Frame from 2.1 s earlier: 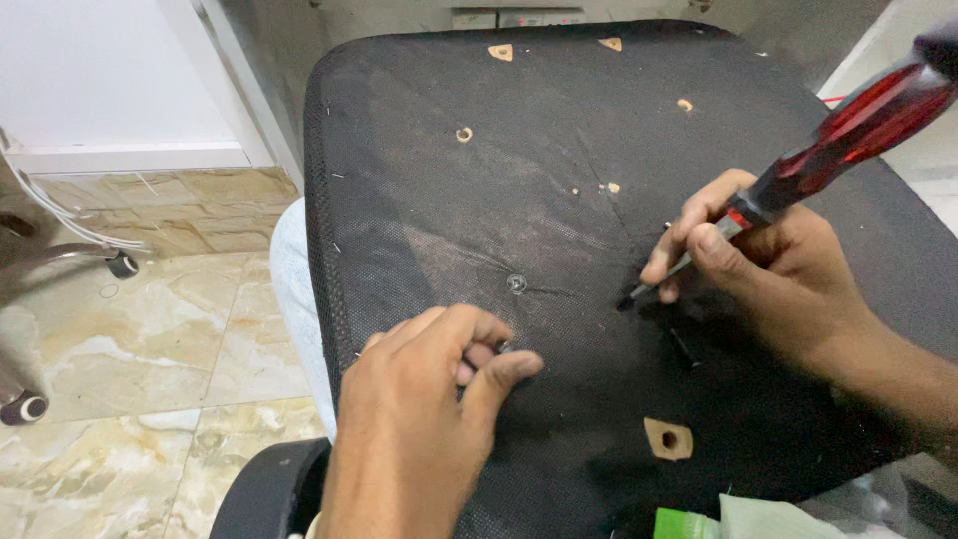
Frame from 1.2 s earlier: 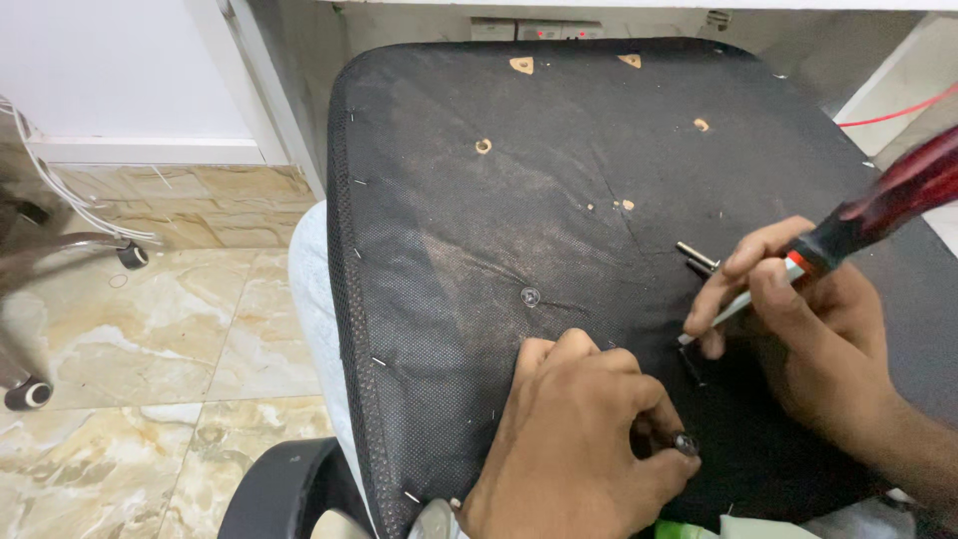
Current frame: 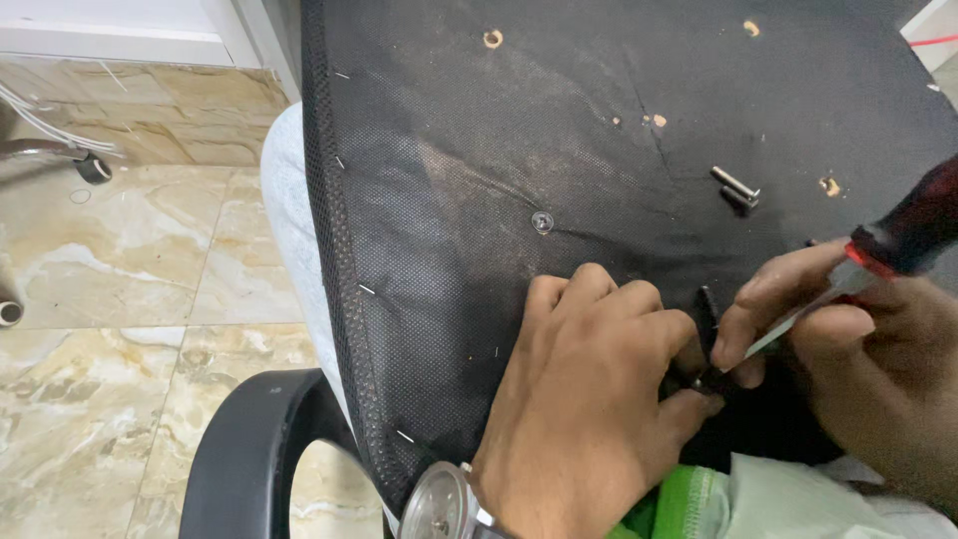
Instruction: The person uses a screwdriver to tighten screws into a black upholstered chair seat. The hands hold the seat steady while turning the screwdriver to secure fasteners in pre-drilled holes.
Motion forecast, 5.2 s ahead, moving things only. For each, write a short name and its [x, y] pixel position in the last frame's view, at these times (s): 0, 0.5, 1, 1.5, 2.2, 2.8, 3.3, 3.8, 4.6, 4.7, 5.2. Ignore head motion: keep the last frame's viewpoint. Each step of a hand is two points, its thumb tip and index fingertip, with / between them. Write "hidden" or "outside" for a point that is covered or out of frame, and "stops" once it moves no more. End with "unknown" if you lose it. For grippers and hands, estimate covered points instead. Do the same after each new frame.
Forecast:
red and black screwdriver: [898, 240] [859, 244] [843, 253] [896, 267] [901, 242] [845, 297] [857, 260] [846, 246] [815, 232] [821, 230] [799, 222]
left hand: [710, 414]/[688, 367] [708, 419]/[688, 371] [702, 422]/[678, 381] [708, 433]/[679, 381] [726, 417]/[692, 378] [710, 404]/[679, 381] [734, 414]/[688, 385] [729, 422]/[694, 388] [722, 411]/[682, 387] [712, 420]/[677, 393] [718, 412]/[686, 386]
right hand: [812, 308]/[759, 297] [766, 332]/[745, 324] [756, 346]/[747, 315] [744, 355]/[753, 337] [789, 333]/[761, 320] [743, 385]/[720, 379] [735, 361]/[741, 333] [751, 350]/[744, 341] [756, 333]/[732, 320] [755, 333]/[733, 325] [739, 332]/[723, 325]

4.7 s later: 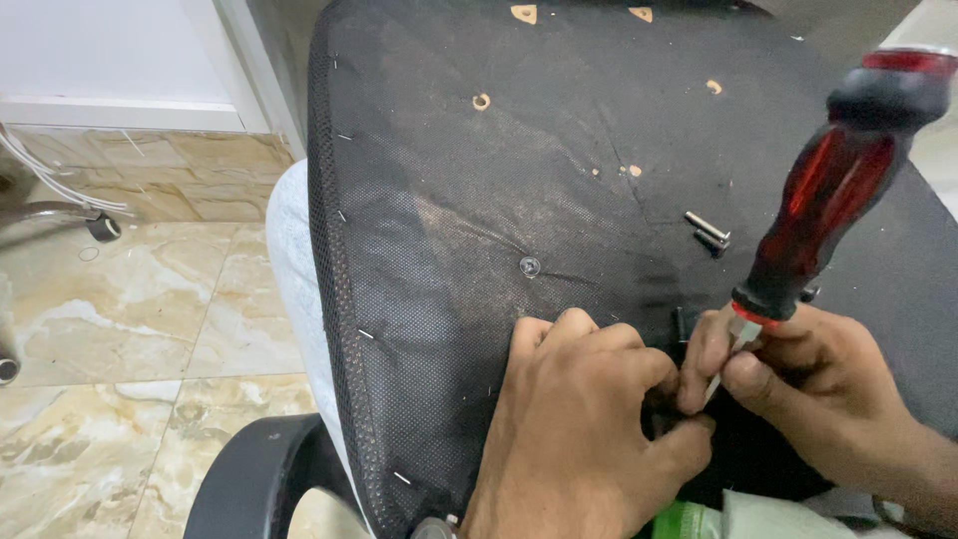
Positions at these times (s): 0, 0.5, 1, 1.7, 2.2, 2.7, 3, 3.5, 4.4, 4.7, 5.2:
red and black screwdriver: [781, 269] [763, 262] [771, 257] [799, 273] [812, 270] [781, 265] [787, 265] [786, 264] [781, 261] [772, 264] [761, 268]
left hand: [693, 450]/[660, 424] [697, 442]/[667, 418] [704, 426]/[674, 412] [698, 423]/[670, 408] [700, 437]/[679, 398] [689, 450]/[659, 430] [702, 438]/[673, 406] [713, 434]/[684, 410] [710, 435]/[676, 407] [703, 444]/[670, 414] [705, 449]/[664, 433]
right hand: [729, 366]/[710, 358] [716, 365]/[702, 359] [729, 362]/[713, 350] [747, 350]/[717, 338] [739, 332]/[739, 331] [731, 346]/[716, 336] [746, 337]/[727, 340] [758, 333]/[713, 341] [720, 347]/[713, 350] [732, 354]/[710, 347] [709, 368]/[698, 364]

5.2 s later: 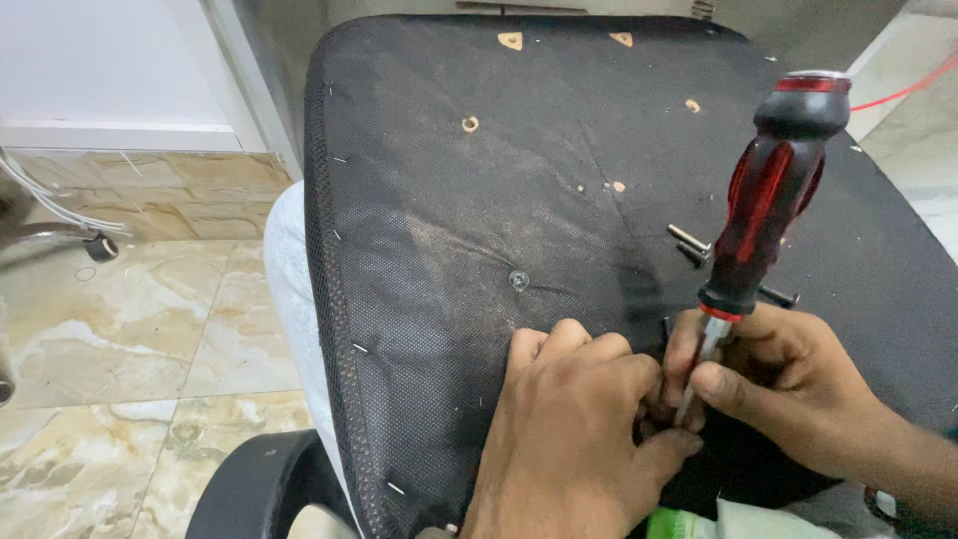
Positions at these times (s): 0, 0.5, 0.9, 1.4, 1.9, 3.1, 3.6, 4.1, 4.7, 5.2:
red and black screwdriver: [738, 273] [741, 267] [763, 273] [753, 268] [770, 281] [746, 272] [740, 269] [745, 264] [750, 269] [756, 264]
left hand: [687, 448]/[648, 434] [681, 433]/[653, 423] [698, 431]/[655, 411] [692, 440]/[653, 420] [702, 434]/[660, 414] [693, 439]/[654, 422] [692, 436]/[656, 415] [691, 433]/[651, 416] [697, 442]/[656, 418] [693, 434]/[653, 419]
right hand: [693, 371]/[683, 368] [712, 347]/[685, 354] [709, 360]/[696, 363] [708, 350]/[686, 351] [716, 356]/[707, 364] [720, 352]/[692, 352] [713, 353]/[692, 349] [712, 352]/[698, 355] [710, 354]/[701, 364] [714, 349]/[704, 345]

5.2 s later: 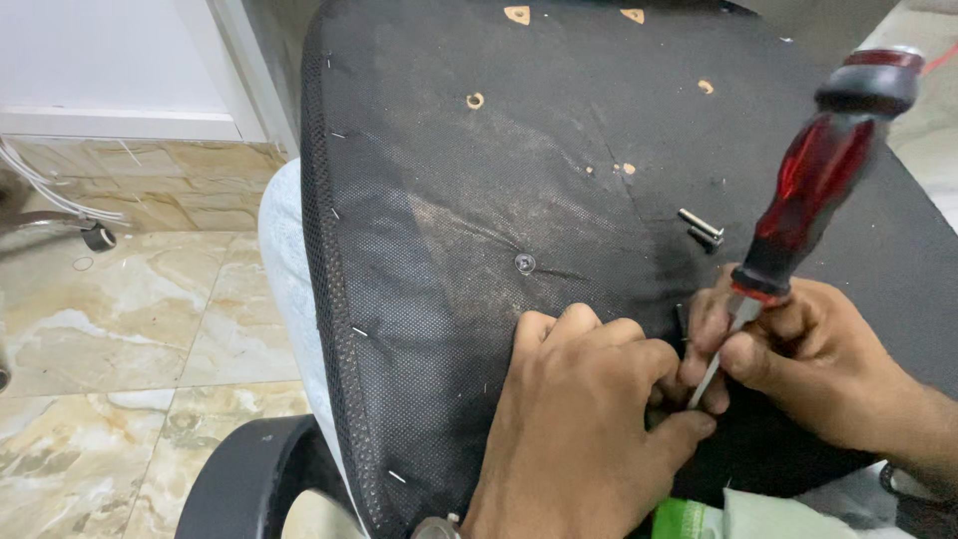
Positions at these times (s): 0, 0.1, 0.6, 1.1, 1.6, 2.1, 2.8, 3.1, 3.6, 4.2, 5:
red and black screwdriver: [774, 256] [785, 262] [784, 253] [753, 247] [766, 253] [755, 234] [757, 245] [750, 249] [777, 254] [799, 272] [794, 264]
left hand: [708, 434]/[665, 417] [709, 433]/[672, 411] [708, 435]/[676, 406] [703, 435]/[667, 412] [710, 435]/[668, 415] [718, 452]/[676, 416] [712, 457]/[674, 424] [711, 453]/[668, 422] [700, 439]/[673, 409] [697, 452]/[665, 427] [705, 435]/[665, 410]
right hand: [727, 343]/[715, 339] [714, 347]/[727, 341] [714, 340]/[714, 331] [717, 326]/[701, 323] [723, 324]/[713, 320] [738, 303]/[705, 298] [739, 323]/[680, 304] [717, 348]/[698, 340] [721, 350]/[702, 348] [723, 376]/[716, 364] [710, 369]/[718, 349]

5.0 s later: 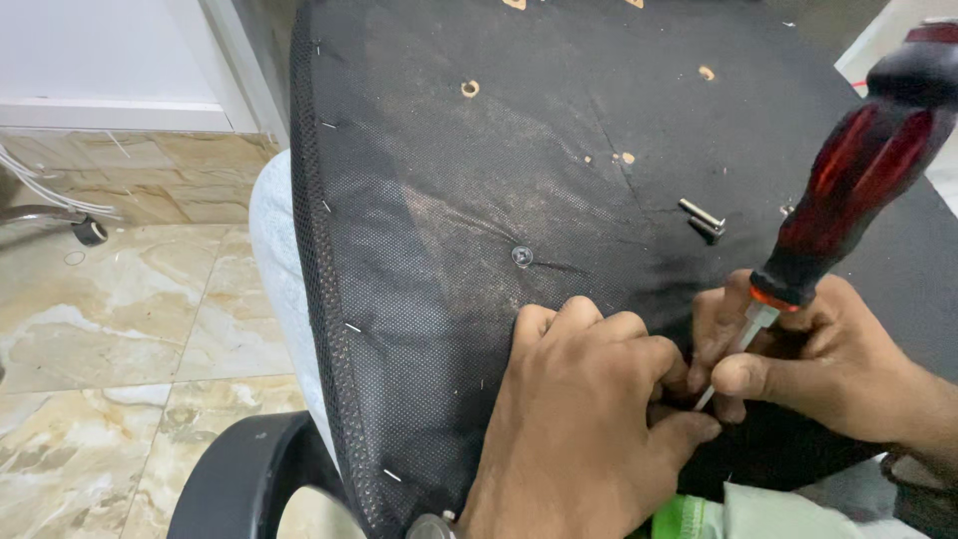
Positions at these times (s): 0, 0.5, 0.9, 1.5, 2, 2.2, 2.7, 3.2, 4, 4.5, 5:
red and black screwdriver: [801, 262] [794, 257] [789, 253] [816, 262] [815, 394] [804, 333] [828, 313] [836, 310] [840, 301] [848, 318] [840, 314]
left hand: [708, 438]/[667, 411] [695, 433]/[664, 412] [702, 445]/[663, 420] [714, 438]/[671, 412] [683, 439]/[659, 417] [688, 445]/[657, 417] [698, 447]/[664, 417] [691, 439]/[666, 408] [685, 448]/[664, 418] stops
right hand: [713, 369]/[721, 348] [717, 354]/[712, 355] [718, 358]/[706, 369] [747, 360]/[706, 379] [694, 446]/[687, 420] [722, 416]/[701, 410] [732, 403]/[716, 356] [747, 393]/[718, 382] stops

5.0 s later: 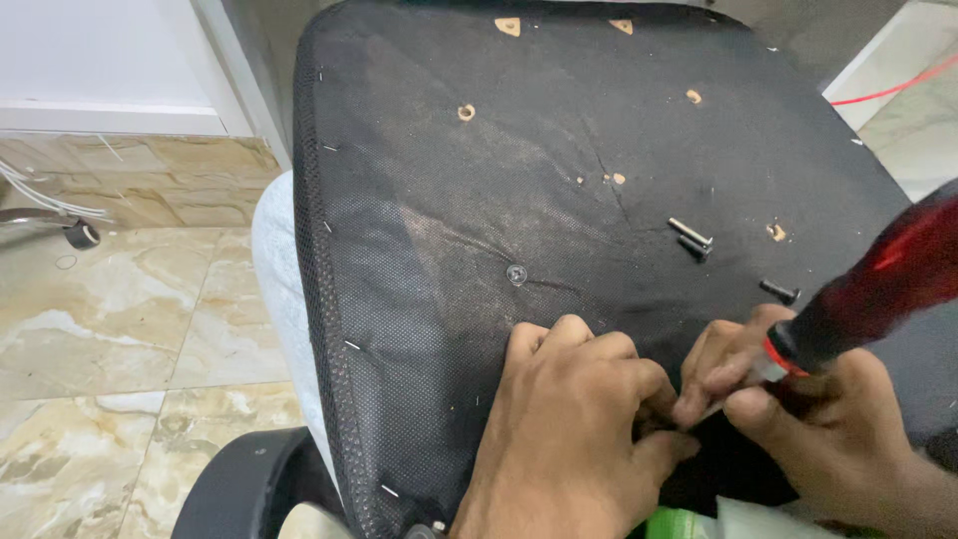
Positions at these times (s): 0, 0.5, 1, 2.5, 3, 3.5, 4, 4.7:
red and black screwdriver: [826, 322] [823, 309] [818, 303] [819, 296] [825, 299] [827, 301] [820, 292] [809, 279]
left hand: [680, 455]/[659, 428] [685, 450]/[656, 420] [682, 458]/[655, 433] [688, 453]/[667, 420] [694, 455]/[669, 429] [686, 454]/[661, 422] [692, 446]/[666, 419] [694, 434]/[668, 411]
right hand: [734, 400]/[709, 384] [722, 396]/[702, 377] [726, 392]/[702, 380] [712, 389]/[708, 365] [714, 393]/[715, 373] [731, 385]/[714, 368] [717, 371]/[719, 353] [730, 351]/[735, 341]

